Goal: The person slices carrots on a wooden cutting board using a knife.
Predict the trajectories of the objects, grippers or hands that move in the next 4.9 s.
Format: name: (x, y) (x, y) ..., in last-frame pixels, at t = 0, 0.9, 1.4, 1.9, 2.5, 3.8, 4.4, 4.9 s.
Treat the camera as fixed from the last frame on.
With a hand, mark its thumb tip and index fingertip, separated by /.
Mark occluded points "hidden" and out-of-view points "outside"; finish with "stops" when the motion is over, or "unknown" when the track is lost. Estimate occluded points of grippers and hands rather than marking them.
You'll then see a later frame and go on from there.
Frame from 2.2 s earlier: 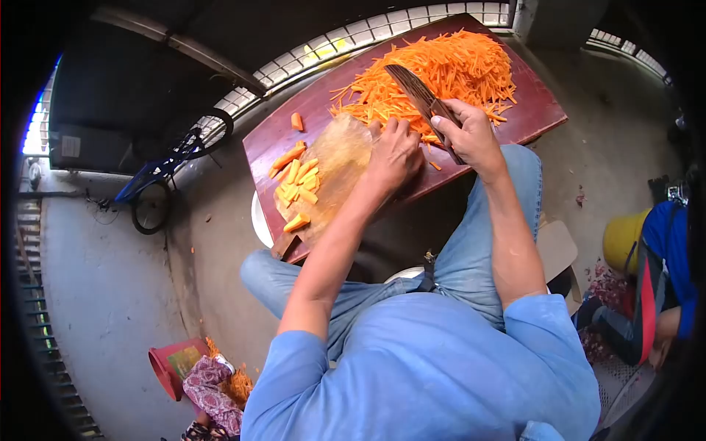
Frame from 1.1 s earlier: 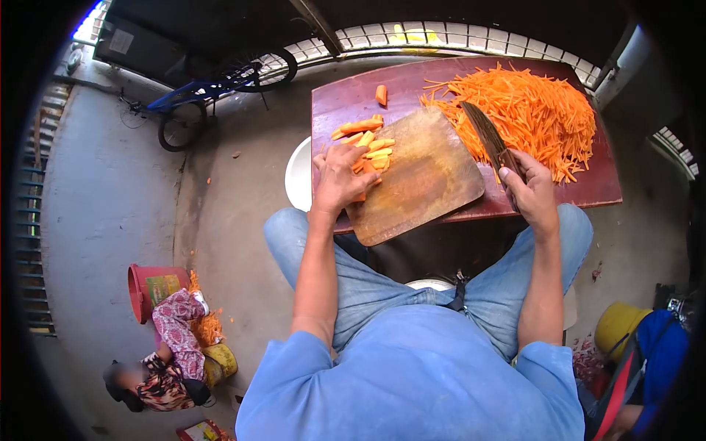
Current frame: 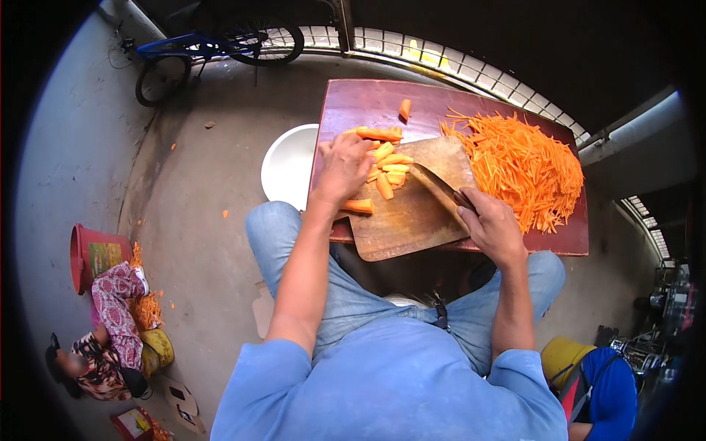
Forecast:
large kitchen knife: (448, 192) (473, 204) (467, 228) (462, 240) (459, 238) (467, 234) (470, 235) (462, 234)
carrot slab: (384, 186) (384, 186) (384, 186) (384, 186) (417, 206) (434, 214) (435, 211) (431, 205)
short carrot slab: hidden hidden (390, 190) (405, 195) hidden hidden hidden hidden
left hand: (370, 158)/(371, 146) (390, 182)/(400, 163) (391, 199)/(398, 167) (406, 203)/(397, 198) (418, 219)/(409, 208) (435, 226)/(441, 197) (436, 225)/(438, 212) (432, 225)/(441, 209)
right hand: (462, 210)/(464, 197) (484, 222)/(486, 209) (479, 251)/(481, 236) (474, 266)/(478, 246) (470, 263)/(475, 244) (476, 260)/(480, 243) (475, 259)/(478, 239) (467, 267)/(471, 245)

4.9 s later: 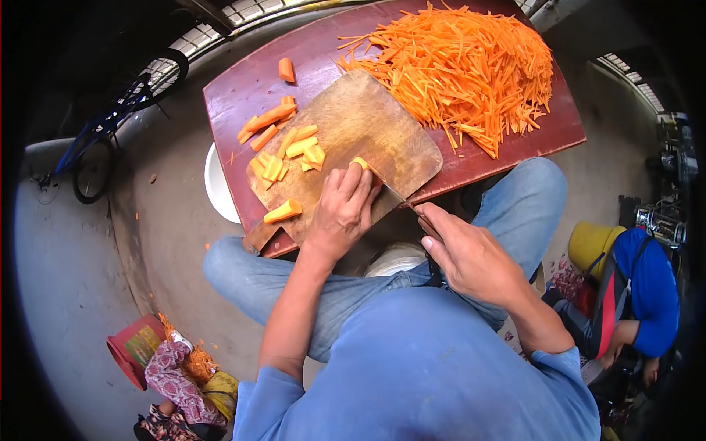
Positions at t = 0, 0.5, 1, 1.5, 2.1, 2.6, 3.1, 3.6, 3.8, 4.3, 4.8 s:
large kitchen knife: (404, 201) (394, 191) (388, 183) (380, 178) (392, 194) (383, 184) (388, 192) (373, 179) (387, 191) (373, 177) (377, 182)
right hand: (425, 241)/(422, 209) (416, 229)/(410, 197) (403, 217)/(400, 188) (394, 207)/(389, 180) (410, 231)/(405, 198) (400, 211)/(392, 181) (411, 230)/(403, 194) (390, 209)/(382, 177) (408, 228)/(402, 195) (393, 212)/(386, 182) (397, 213)/(390, 183)

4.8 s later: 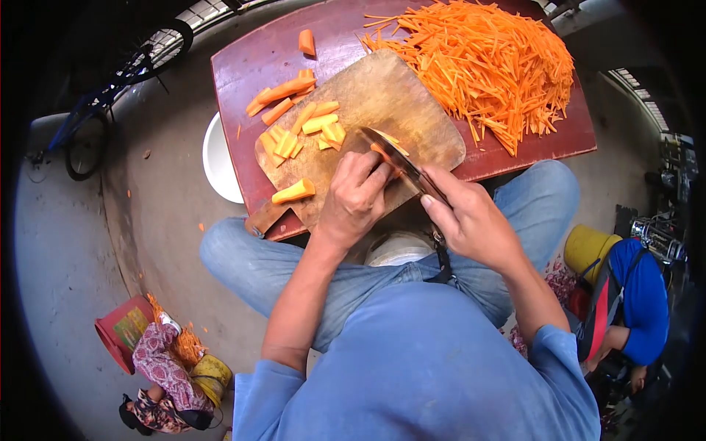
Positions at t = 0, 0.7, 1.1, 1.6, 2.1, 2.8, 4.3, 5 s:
large kitchen knife: (406, 168) (394, 164) (399, 164) (405, 174) (411, 180) (404, 175) (497, 98) (510, 123)
left hand: (381, 180)/(391, 166) (377, 182)/(390, 166) (377, 182)/(389, 167) (377, 180)/(389, 168) (376, 181)/(386, 170) (377, 182)/(385, 170) (391, 170)/(392, 164) (475, 72)/(470, 29)
right hand: (425, 202)/(420, 170) (415, 196)/(409, 162) (414, 198)/(410, 169) (421, 206)/(416, 178) (423, 213)/(422, 187) (421, 209)/(416, 181) (506, 114)/(495, 98) (507, 154)/(506, 136)

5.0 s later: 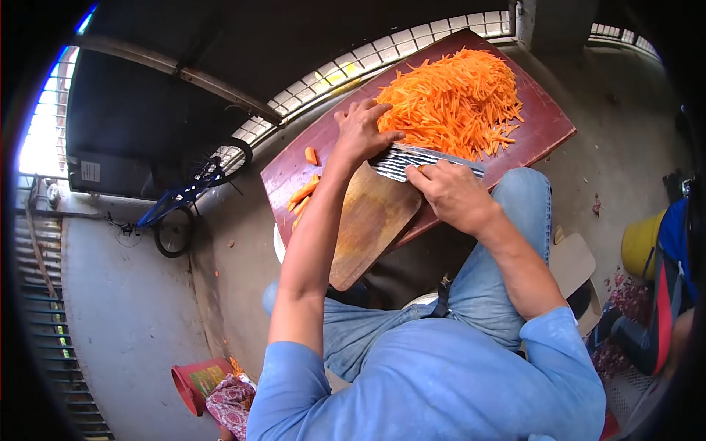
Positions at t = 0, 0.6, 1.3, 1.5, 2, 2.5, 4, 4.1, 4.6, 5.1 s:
large kitchen knife: (417, 163) (416, 164) (395, 169) (392, 174) (389, 176) (388, 178) (385, 194) (379, 200) (367, 206) (362, 209)
orange carrot piece: (302, 229) (302, 229) (302, 229) (300, 233) (301, 228) (303, 224) (361, 215) (357, 208) (357, 209) (366, 205)
left hand: (402, 136)/(388, 106) (395, 138)/(384, 120) (304, 196)/(301, 183) (300, 227)/(290, 214) (314, 230)/(303, 215) (319, 232)/(304, 212) (355, 206)/(349, 195) (361, 208)/(351, 193) (358, 222)/(342, 197) (366, 216)/(349, 194)
right hand: (428, 187)/(417, 175) (427, 187)/(419, 177) (419, 191)/(407, 169) (417, 194)/(406, 173) (415, 198)/(402, 175) (415, 200)/(401, 177) (402, 211)/(393, 191) (398, 215)/(389, 195) (381, 221)/(381, 208) (375, 222)/(378, 215)

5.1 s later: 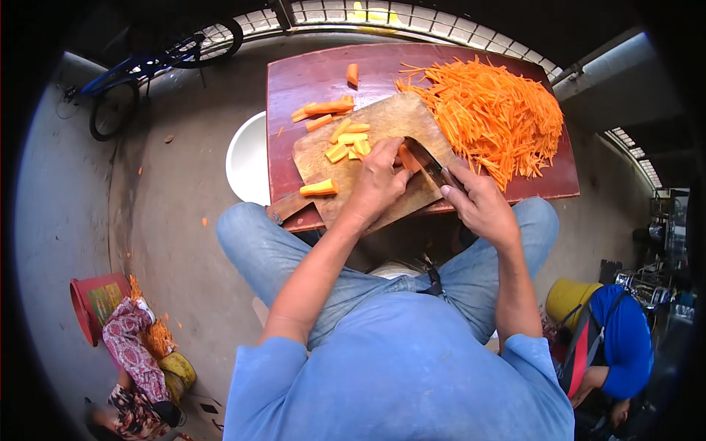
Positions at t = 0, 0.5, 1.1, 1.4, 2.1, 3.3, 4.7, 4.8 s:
large kitchen knife: (434, 166) (439, 181) (437, 179) (437, 178) (425, 173) (432, 182) (428, 182) (425, 181)
left hand: (408, 172)/(403, 139) (414, 184)/(411, 163) (411, 186)/(412, 164) (411, 185)/(412, 164) (413, 181)/(415, 166) (411, 183)/(411, 173) stops
right hand: (445, 188)/(446, 181) (448, 207)/(448, 186) (447, 208)/(447, 185) (446, 205)/(448, 189) (434, 198)/(435, 179) (442, 211)/(444, 193) (434, 207)/(439, 195) (432, 205)/(437, 194)

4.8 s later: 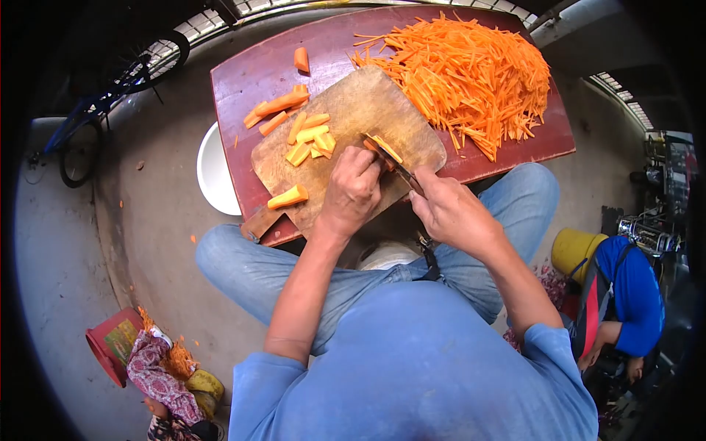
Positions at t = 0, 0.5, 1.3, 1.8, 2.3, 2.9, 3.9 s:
large kitchen knife: (402, 171) (403, 168) (400, 170) (403, 171) (398, 169) (417, 168) (476, 89)
left hand: (374, 171)/(382, 162) (377, 171)/(383, 163) (374, 172)/(379, 166) (374, 173)/(379, 165) (373, 173)/(378, 166) (368, 160)/(368, 158) (415, 96)/(412, 72)
right hand: (413, 197)/(418, 184) (418, 196)/(420, 182) (414, 200)/(421, 188) (417, 198)/(423, 188) (411, 198)/(423, 188) (430, 198)/(437, 189) (482, 133)/(483, 108)

